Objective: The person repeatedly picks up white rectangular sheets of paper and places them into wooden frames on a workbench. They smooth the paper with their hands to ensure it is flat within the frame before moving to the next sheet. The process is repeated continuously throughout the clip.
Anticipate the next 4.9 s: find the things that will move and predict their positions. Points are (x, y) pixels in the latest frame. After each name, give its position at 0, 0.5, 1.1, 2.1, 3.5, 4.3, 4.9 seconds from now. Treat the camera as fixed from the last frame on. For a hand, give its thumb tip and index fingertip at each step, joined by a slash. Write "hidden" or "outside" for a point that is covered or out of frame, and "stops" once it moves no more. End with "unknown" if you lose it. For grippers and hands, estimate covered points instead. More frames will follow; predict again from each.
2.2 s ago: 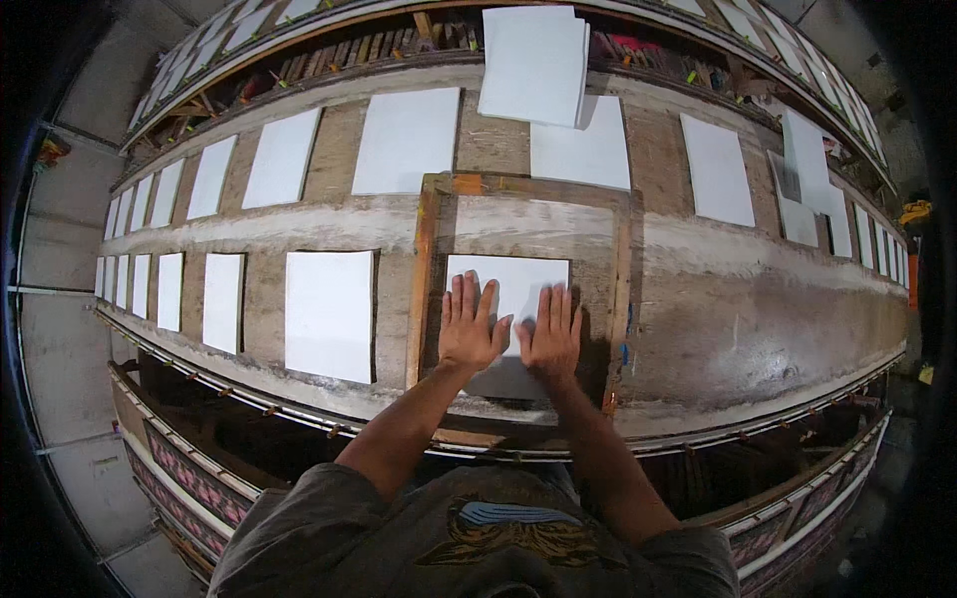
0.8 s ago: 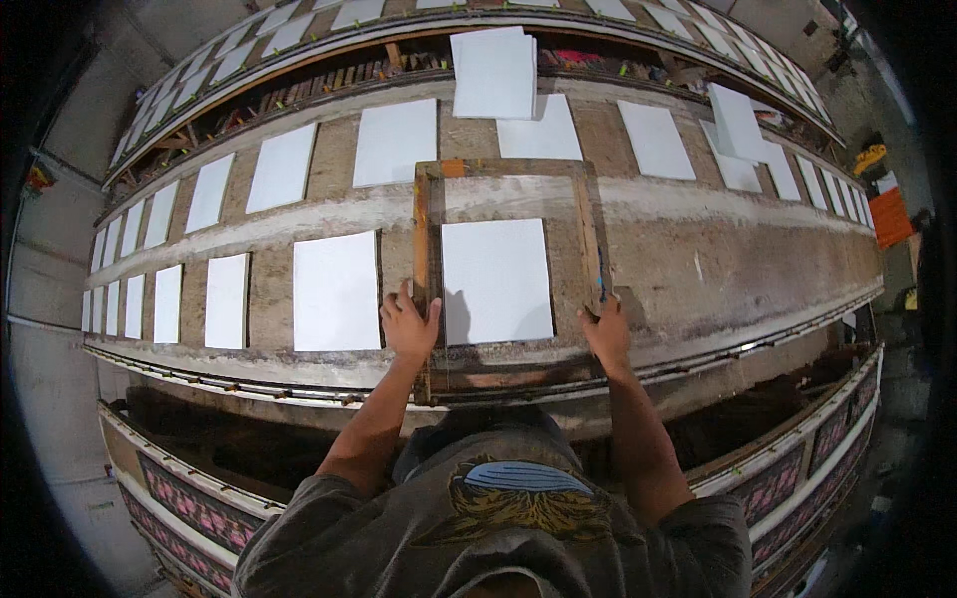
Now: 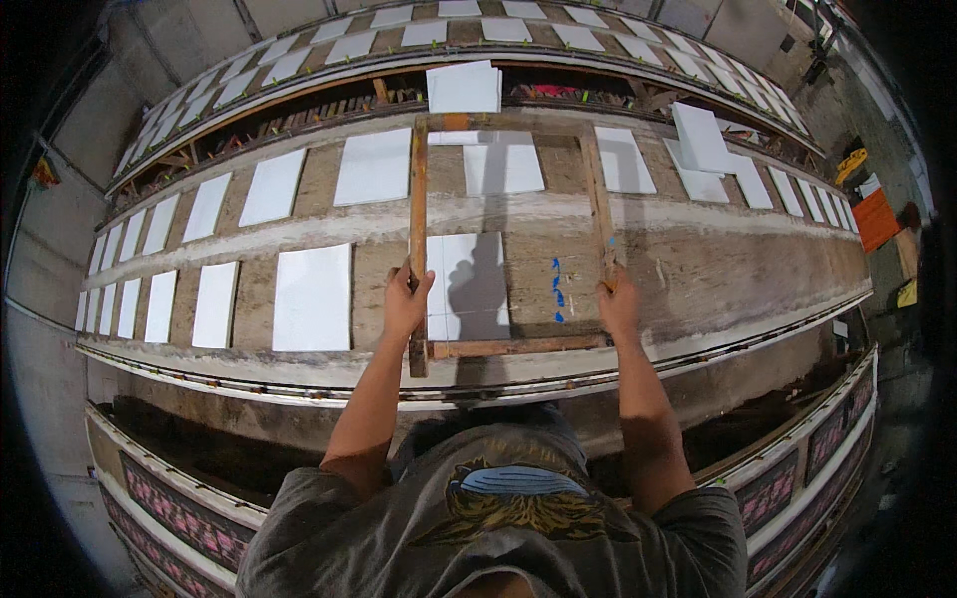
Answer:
wooden frame: (513, 236) (586, 258) (602, 267) stops
white paper sheet: (461, 87) (461, 87) (461, 87) (461, 87) (464, 106) (574, 186) (603, 270)
left hand: (432, 275)/(416, 259) (525, 297)/(509, 288) (543, 306)/(519, 295) (545, 307)/(523, 297) (470, 188)/(461, 191) (536, 216)/(519, 198) (566, 285)/(557, 283)
right hand: (599, 286)/(615, 267) (656, 300)/(665, 285) (665, 311)/(675, 296) (663, 315)/(671, 302) (484, 144)/(484, 157) (612, 215)/(614, 204) (624, 276)/(627, 270)

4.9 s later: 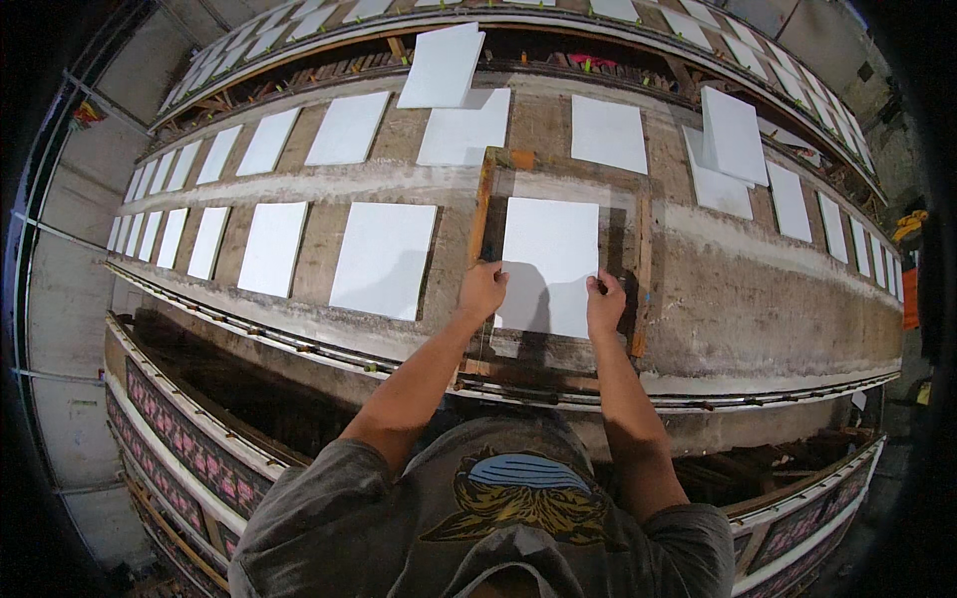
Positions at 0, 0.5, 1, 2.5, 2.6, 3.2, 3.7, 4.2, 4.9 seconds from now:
wooden frame: (556, 272) (556, 272) (556, 272) (556, 272) (556, 272) (556, 272) (559, 271) (563, 264) (677, 268)
left hand: (507, 274)/(499, 270) (499, 276)/(493, 278) (499, 278)/(492, 279) (534, 284)/(527, 254) (531, 284)/(525, 254) (526, 284)/(523, 253) (478, 299)/(456, 278) (474, 283)/(460, 266) (605, 297)/(592, 273)
right hand: (589, 278)/(597, 271) (580, 284)/(589, 279) (577, 286)/(585, 280) (551, 246)/(575, 222) (549, 268)/(572, 242) (545, 288)/(570, 261) (624, 337)/(646, 326) (639, 332)/(652, 330) (729, 329)/(734, 322)

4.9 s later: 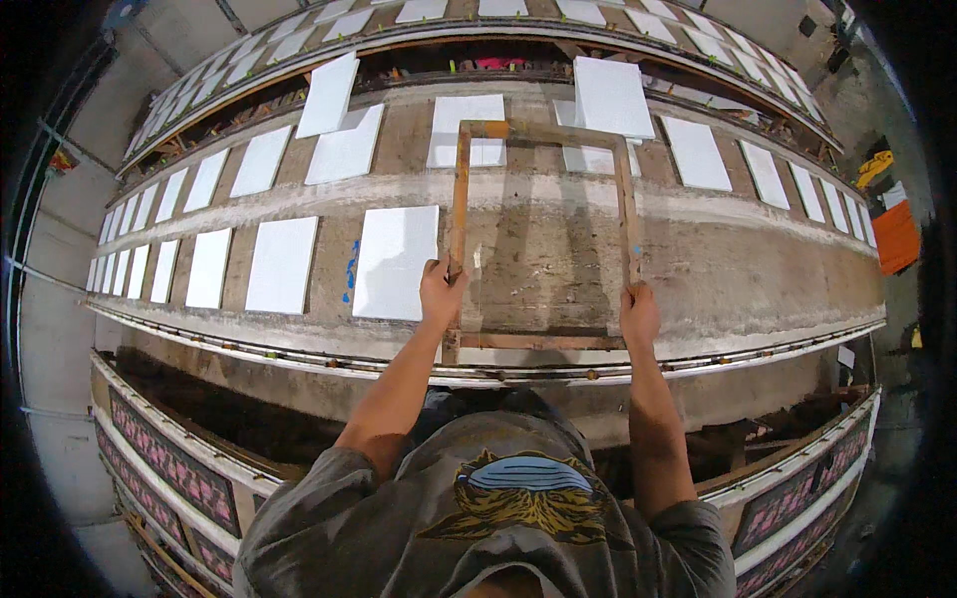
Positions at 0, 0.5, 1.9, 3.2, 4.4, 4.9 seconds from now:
wooden frame: (543, 236) (571, 255) stops
white paper sheet: (327, 96) (327, 96) (327, 96) (332, 103) (562, 223) (566, 264)
white paper sheet: hidden hidden hidden (342, 104) (409, 155) (409, 155)
left hand: (466, 274)/(451, 254) (498, 295)/(478, 277) (444, 242)/(430, 230) (366, 212)/(346, 180) (512, 255)/(496, 247) (525, 286)/(510, 279)
right hand: (626, 292)/(633, 285) (645, 310)/(653, 307) (507, 256)/(531, 231) (368, 121)/(372, 123) (609, 242)/(614, 232) (606, 281)/(612, 272)

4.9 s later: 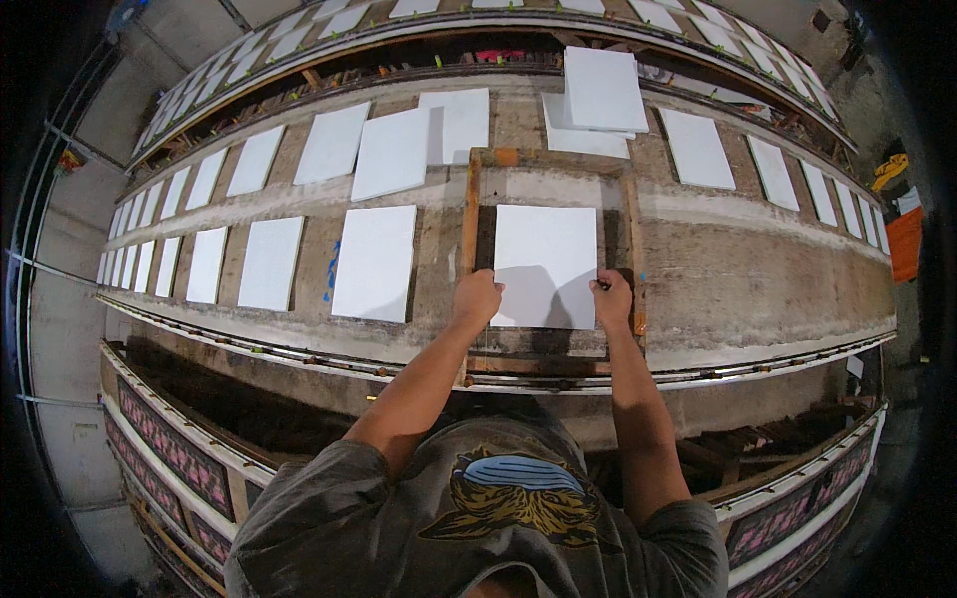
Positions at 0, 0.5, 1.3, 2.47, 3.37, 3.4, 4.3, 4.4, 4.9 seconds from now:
wooden frame: (553, 262) (553, 262) (553, 262) (553, 262) (553, 262) (553, 262) (561, 264) (572, 260) (674, 238)
left hand: (505, 288)/(490, 279) (501, 288)/(488, 287) (501, 289)/(487, 287) (545, 289)/(531, 253) (539, 292)/(535, 260) (540, 291)/(536, 259) (476, 299)/(463, 294) (483, 294)/(469, 287) (586, 278)/(569, 266)
right hand: (592, 283)/(599, 274) (587, 287)/(596, 279) (586, 287)/(593, 280) (559, 284)/(576, 257) (558, 278)/(579, 251) (564, 277)/(586, 251) (647, 322)/(662, 312) (660, 320)/(675, 311) (731, 295)/(741, 287)

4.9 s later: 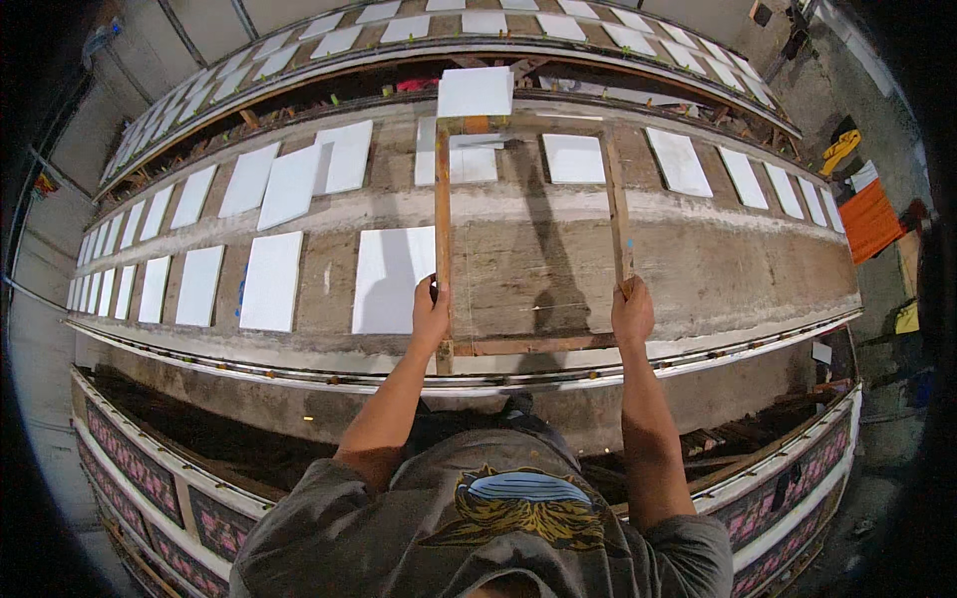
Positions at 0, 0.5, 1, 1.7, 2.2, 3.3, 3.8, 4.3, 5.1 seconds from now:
wooden frame: (532, 236) (556, 248) (557, 260) stops
white paper sheet: (289, 187) (289, 187) (289, 187) (289, 187) (289, 187) (293, 189) (317, 183) (518, 213) (551, 271)
left hand: (444, 285)/(434, 276) (479, 294)/(462, 288) (477, 308)/(457, 299) (483, 310)/(471, 307) (488, 311)/(474, 310) (304, 243)/(303, 246) (292, 228)/(293, 225) (482, 240)/(464, 226) (518, 294)/(503, 286)
right hand: (617, 290)/(630, 280) (633, 301)/(641, 294) (634, 311)/(642, 302) (632, 312)/(641, 305) (630, 312)/(646, 302) (320, 215)/(336, 210) (380, 217)/(378, 212) (570, 236)/(574, 232) (588, 287)/(593, 284)

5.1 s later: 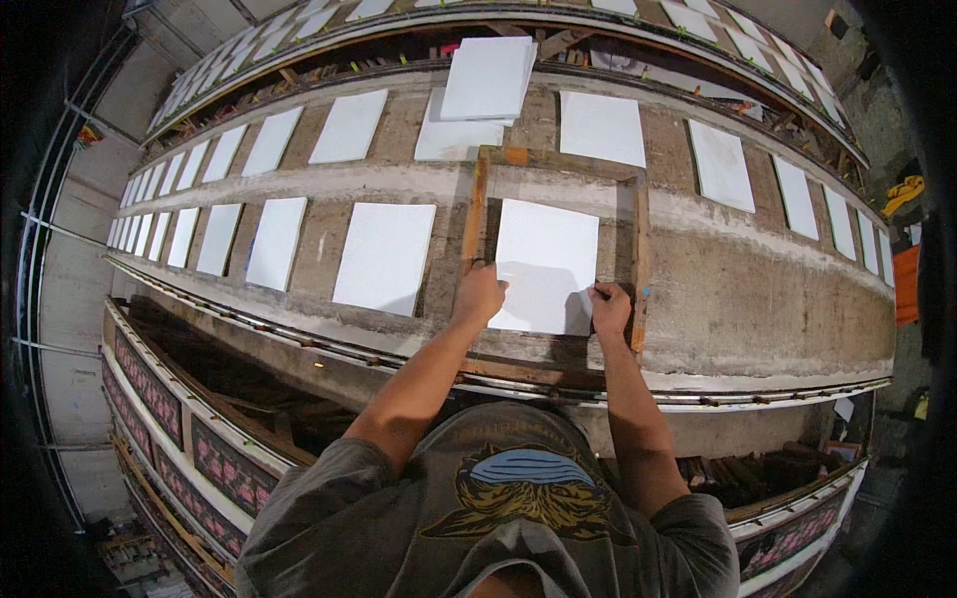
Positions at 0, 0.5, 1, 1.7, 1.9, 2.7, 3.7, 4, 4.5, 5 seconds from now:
wooden frame: (556, 269) (556, 269) (556, 269) (556, 269) (556, 269) (556, 269) (582, 252) (654, 246) (693, 276) (695, 285)
left hand: (506, 286)/(494, 274) (500, 287)/(488, 281) (498, 290)/(486, 285) (537, 270)/(525, 234) (539, 270)/(527, 235) (531, 273)/(519, 235) (495, 275)/(478, 262) (564, 268)/(549, 247) (612, 292)/(594, 277) (620, 305)/(600, 289)
right hand: (591, 290)/(598, 287) (586, 294)/(593, 290) (583, 296)/(591, 293) (543, 280)/(566, 251) (553, 244)/(578, 220) (584, 291)/(612, 271) (663, 311)/(678, 304) (717, 307)/(726, 306) (742, 329)/(749, 325) (740, 335)/(749, 327)

